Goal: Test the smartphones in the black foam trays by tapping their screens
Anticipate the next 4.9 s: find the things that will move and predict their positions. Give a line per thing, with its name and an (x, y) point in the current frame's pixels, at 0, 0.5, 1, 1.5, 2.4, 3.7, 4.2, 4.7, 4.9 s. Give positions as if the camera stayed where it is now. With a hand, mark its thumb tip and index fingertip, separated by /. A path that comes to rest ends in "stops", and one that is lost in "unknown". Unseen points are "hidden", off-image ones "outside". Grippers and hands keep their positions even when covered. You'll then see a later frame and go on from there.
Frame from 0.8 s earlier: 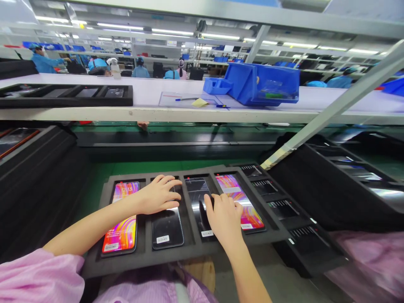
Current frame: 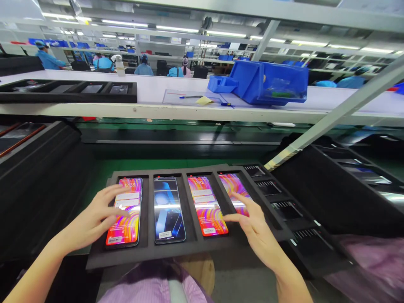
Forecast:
left hand: (119, 212)/(131, 212) (109, 218)/(104, 193) (111, 227)/(108, 195) (113, 224)/(108, 195) (112, 211)/(105, 192) (104, 221)/(108, 205) (104, 234)/(117, 217) (127, 252)/(138, 223) (123, 247)/(135, 221)
right hand: (236, 217)/(223, 216) (172, 222)/(162, 214) (177, 225)/(165, 221) (169, 228)/(155, 228) (254, 224)/(242, 218) (222, 224)/(208, 215) (191, 226)/(178, 220) (221, 226)/(208, 216) (232, 222)/(220, 213)

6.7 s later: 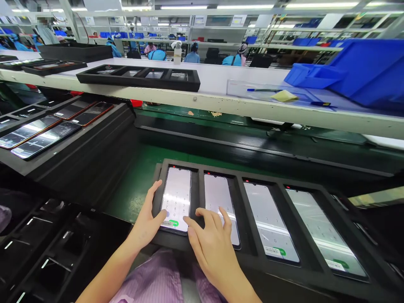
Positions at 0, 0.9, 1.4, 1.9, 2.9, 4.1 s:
left hand: (163, 210)/(160, 182) (165, 203)/(158, 174) (164, 209)/(158, 175) (217, 258)/(216, 225) (219, 264)/(219, 218) (279, 280)/(272, 241)
right hand: (195, 227)/(182, 220) (195, 226)/(183, 218) (193, 229)/(184, 216) (259, 242)/(237, 228) (236, 234)/(221, 220) (345, 269)/(306, 244)

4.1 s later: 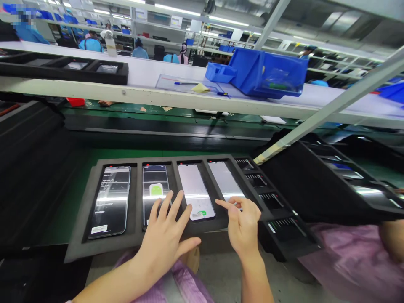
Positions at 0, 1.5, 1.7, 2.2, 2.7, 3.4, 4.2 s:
left hand: (196, 236)/(191, 207) (205, 226)/(197, 201) (202, 226)/(195, 209) (232, 238)/(225, 211) (247, 227)/(234, 199) (249, 227)/(230, 194) (246, 224)/(230, 202)
right hand: (232, 209)/(216, 201) (224, 209)/(210, 204) (221, 208)/(208, 204) (266, 204)/(246, 196) (264, 205)/(245, 199) (250, 200)/(235, 195) (257, 203)/(241, 198)

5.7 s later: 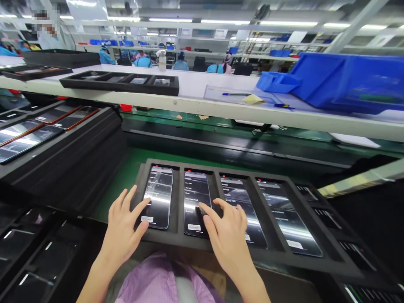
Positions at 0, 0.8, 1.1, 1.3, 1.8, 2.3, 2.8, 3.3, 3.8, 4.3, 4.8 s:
left hand: (146, 217)/(149, 200) (135, 211)/(143, 191) (133, 202)/(144, 190) (144, 186)/(151, 178) (148, 178)/(153, 173) (150, 179)/(154, 174) (151, 181)/(154, 174) (148, 181)/(155, 177) (143, 181)/(140, 166) (151, 176)/(147, 157) (150, 171)/(146, 159)
right hand: (206, 216)/(199, 205) (305, 226)/(283, 218) (302, 220)/(279, 212) (296, 199)/(271, 196) (284, 191)/(266, 189) (276, 194)/(259, 190) (236, 192)/(223, 187) (203, 188)/(198, 178) (205, 195)/(197, 186) (204, 187)/(197, 183) (229, 183)/(218, 181)

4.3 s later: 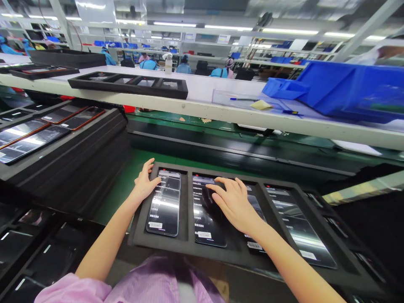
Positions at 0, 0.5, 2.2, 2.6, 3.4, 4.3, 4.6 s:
right hand: (214, 194)/(206, 189) (241, 190)/(227, 187) (334, 264)/(300, 244) (264, 250)/(245, 242) (214, 199)/(205, 194) (302, 211)/(281, 204) (327, 231)/(302, 218)

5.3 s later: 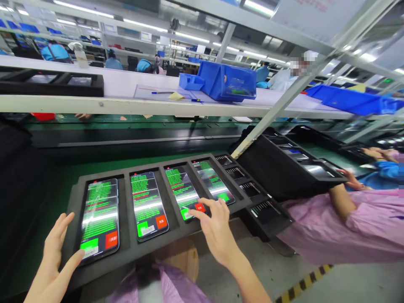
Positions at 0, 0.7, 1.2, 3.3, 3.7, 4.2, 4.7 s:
left hand: (78, 240)/(69, 213) (72, 225)/(88, 212) (80, 220)/(91, 205) (73, 236)/(73, 211) (64, 242)/(85, 227) (72, 245)/(88, 231) (71, 241)/(83, 227)
right hand: (204, 217)/(190, 211) (151, 209)/(144, 209) (159, 192)/(152, 191) (165, 229)/(155, 221) (142, 224)/(135, 220) (155, 215)/(144, 213) (193, 204)/(183, 201)

